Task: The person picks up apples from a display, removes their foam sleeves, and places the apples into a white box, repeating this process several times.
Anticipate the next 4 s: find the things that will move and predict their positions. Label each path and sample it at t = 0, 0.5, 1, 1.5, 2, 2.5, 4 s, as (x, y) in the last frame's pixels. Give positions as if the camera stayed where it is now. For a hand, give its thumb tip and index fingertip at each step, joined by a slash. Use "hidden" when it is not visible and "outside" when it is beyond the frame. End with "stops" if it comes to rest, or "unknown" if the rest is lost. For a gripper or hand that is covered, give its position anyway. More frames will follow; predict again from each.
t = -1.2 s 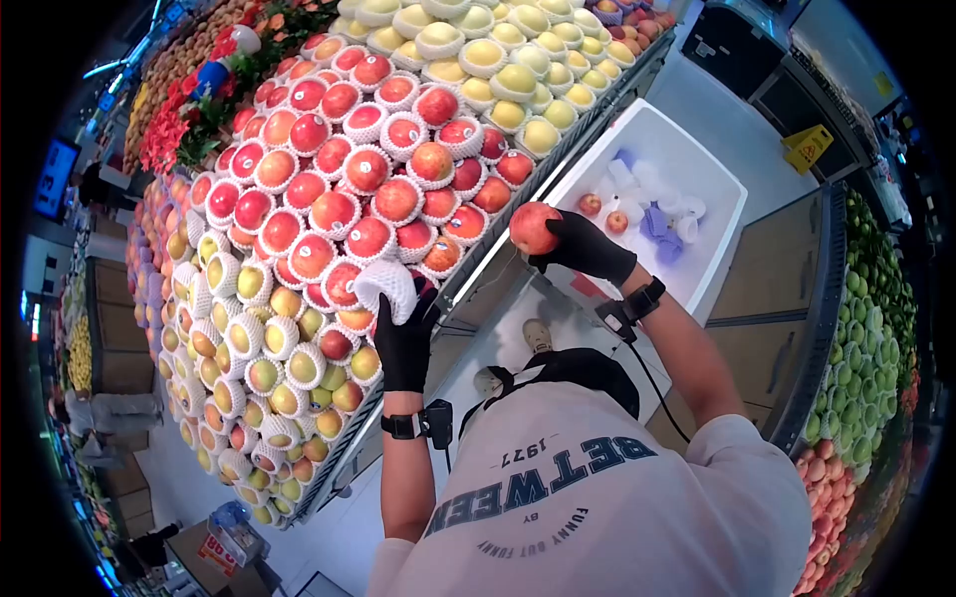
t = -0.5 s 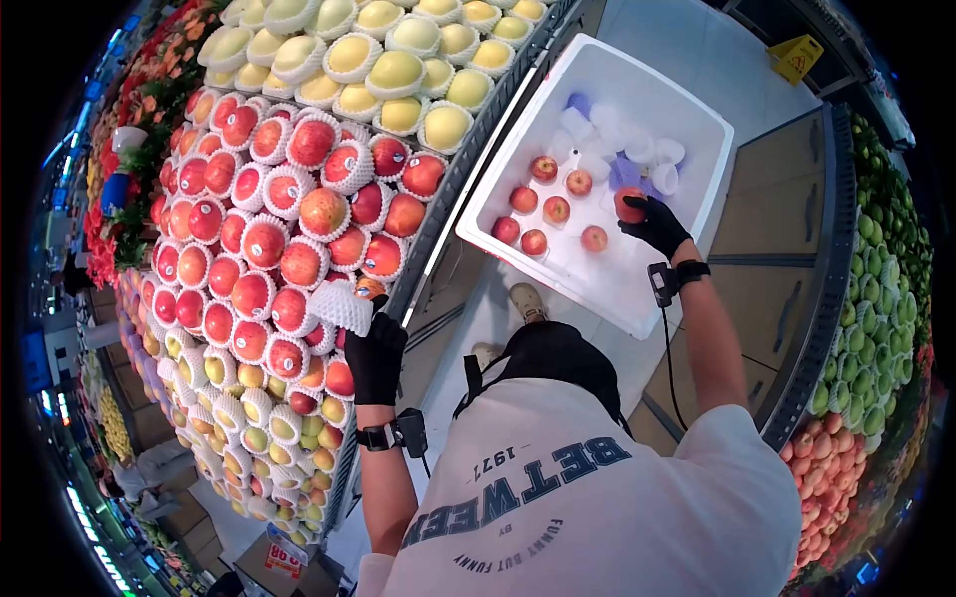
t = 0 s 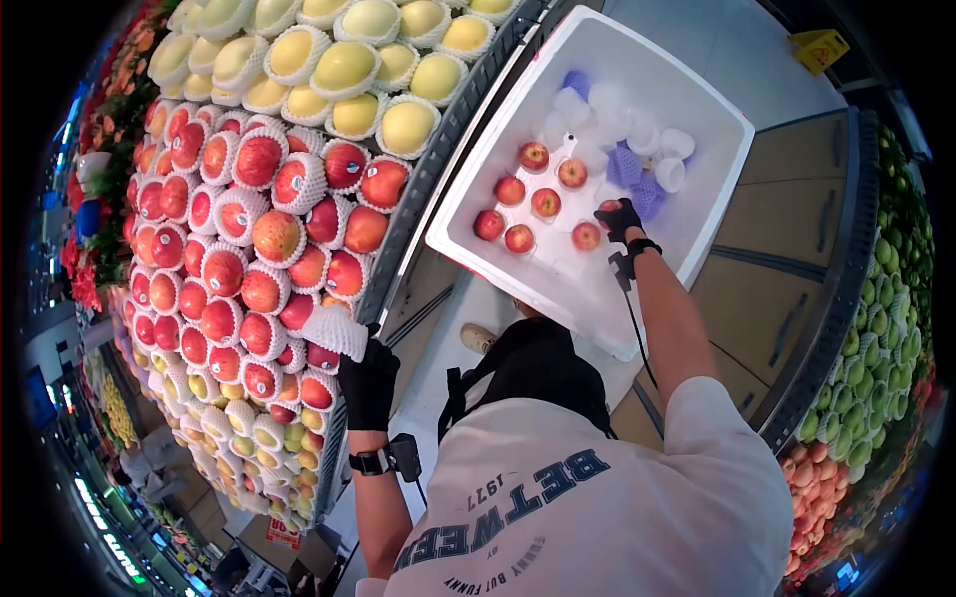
red apple: (609, 210) (609, 188) (596, 188) stops
white foam net sleeve: (336, 331) (360, 323) (371, 307) (452, 281) (576, 182) (650, 153) (536, 179)
left hand: (358, 342)/(377, 328) (376, 332)/(395, 323) (387, 321)/(398, 316) (449, 293)/(442, 280) (419, 298)/(424, 282) (414, 302)/(424, 291) (344, 371)/(351, 393)
right hand: (595, 218)/(613, 205) (595, 201)/(616, 184) (599, 203)/(612, 201) (464, 271)/(454, 250) (586, 184)/(591, 197) (652, 160)/(651, 163) (566, 182)/(580, 197)

